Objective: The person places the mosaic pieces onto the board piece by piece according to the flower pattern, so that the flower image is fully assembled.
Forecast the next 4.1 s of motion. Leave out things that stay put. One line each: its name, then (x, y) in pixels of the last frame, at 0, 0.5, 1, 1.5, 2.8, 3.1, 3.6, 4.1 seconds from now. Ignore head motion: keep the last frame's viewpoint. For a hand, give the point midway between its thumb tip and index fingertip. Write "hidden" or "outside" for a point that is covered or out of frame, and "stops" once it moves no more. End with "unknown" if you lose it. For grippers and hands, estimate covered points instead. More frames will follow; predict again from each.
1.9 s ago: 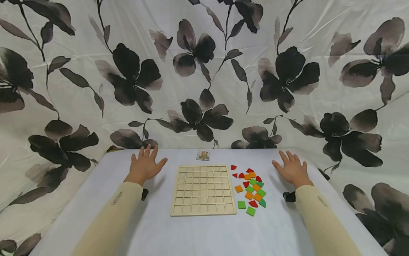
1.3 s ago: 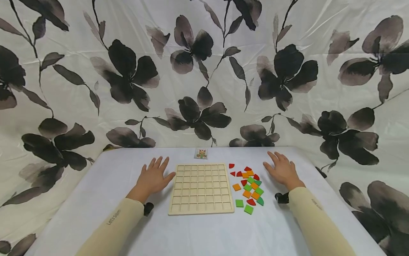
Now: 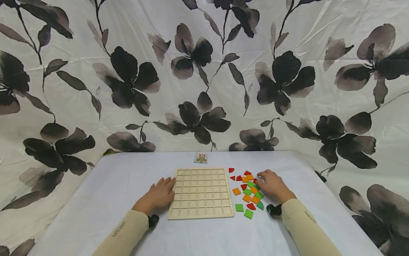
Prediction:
red quarter-circle tile: (256, 181) (256, 181) (256, 179) (252, 175) (220, 172) (217, 172) (209, 175) (208, 176)
right hand: (250, 178) (249, 180) (248, 180) (244, 175) (214, 169) (211, 169) (203, 171) (201, 173)

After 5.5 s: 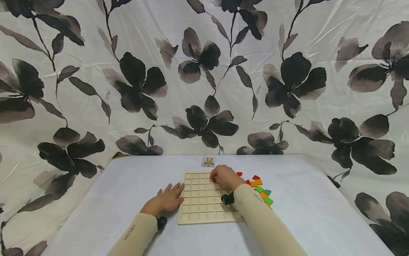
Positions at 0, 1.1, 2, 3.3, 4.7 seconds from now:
red quarter-circle tile: (240, 174) hidden (238, 174) (206, 177) (202, 181)
right hand: (206, 178) (217, 172) (233, 174) (200, 172) (210, 175)

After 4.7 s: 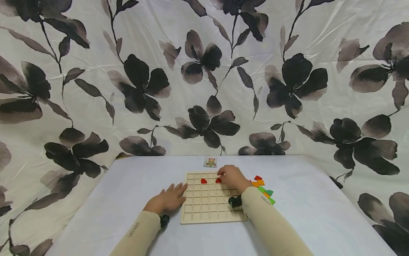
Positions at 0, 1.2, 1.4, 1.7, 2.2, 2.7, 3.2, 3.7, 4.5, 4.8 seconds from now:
red triangle tile: hidden (243, 182) (243, 183) (243, 182) (241, 179) (222, 177) (213, 179) stops
right hand: (212, 175) (237, 181) (237, 183) (235, 184) (233, 182) (215, 178) (206, 180) (204, 179) (206, 179) (216, 177)

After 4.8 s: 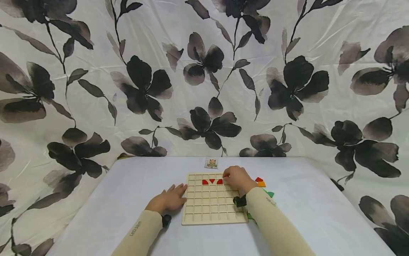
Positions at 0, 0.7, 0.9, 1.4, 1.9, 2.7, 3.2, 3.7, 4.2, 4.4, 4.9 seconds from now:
orange square tile: hidden hidden (256, 185) (256, 185) (250, 180) (215, 187) stops
right hand: (217, 178) (243, 179) (247, 183) (248, 186) (241, 180) (208, 186) (206, 188) (222, 181) (247, 181) (253, 183) (254, 183)

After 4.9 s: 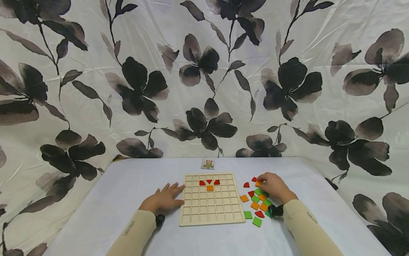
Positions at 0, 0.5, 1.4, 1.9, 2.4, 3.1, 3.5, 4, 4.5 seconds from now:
orange square tile: (259, 183) (238, 183) (217, 188) stops
orange square tile: (244, 198) (244, 198) (244, 198) (244, 198) (244, 198) (244, 197) (228, 188) (209, 187) (203, 188)
right hand: (250, 183) (230, 182) (210, 187) (217, 184) (232, 191) (235, 196) (220, 189) (203, 186) (197, 189)

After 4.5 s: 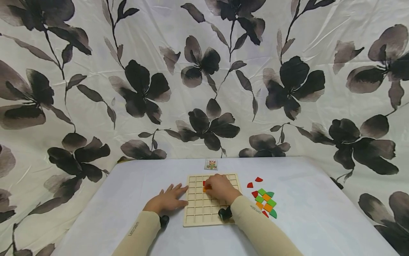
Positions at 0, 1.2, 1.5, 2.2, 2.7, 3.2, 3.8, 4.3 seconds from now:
orange square tile: (267, 198) hidden hidden (266, 196) (257, 190) (224, 192) (214, 195) (214, 194)
right hand: (200, 190) (235, 189) (250, 193) (259, 196) (247, 191) (217, 192) (207, 195) (212, 192)

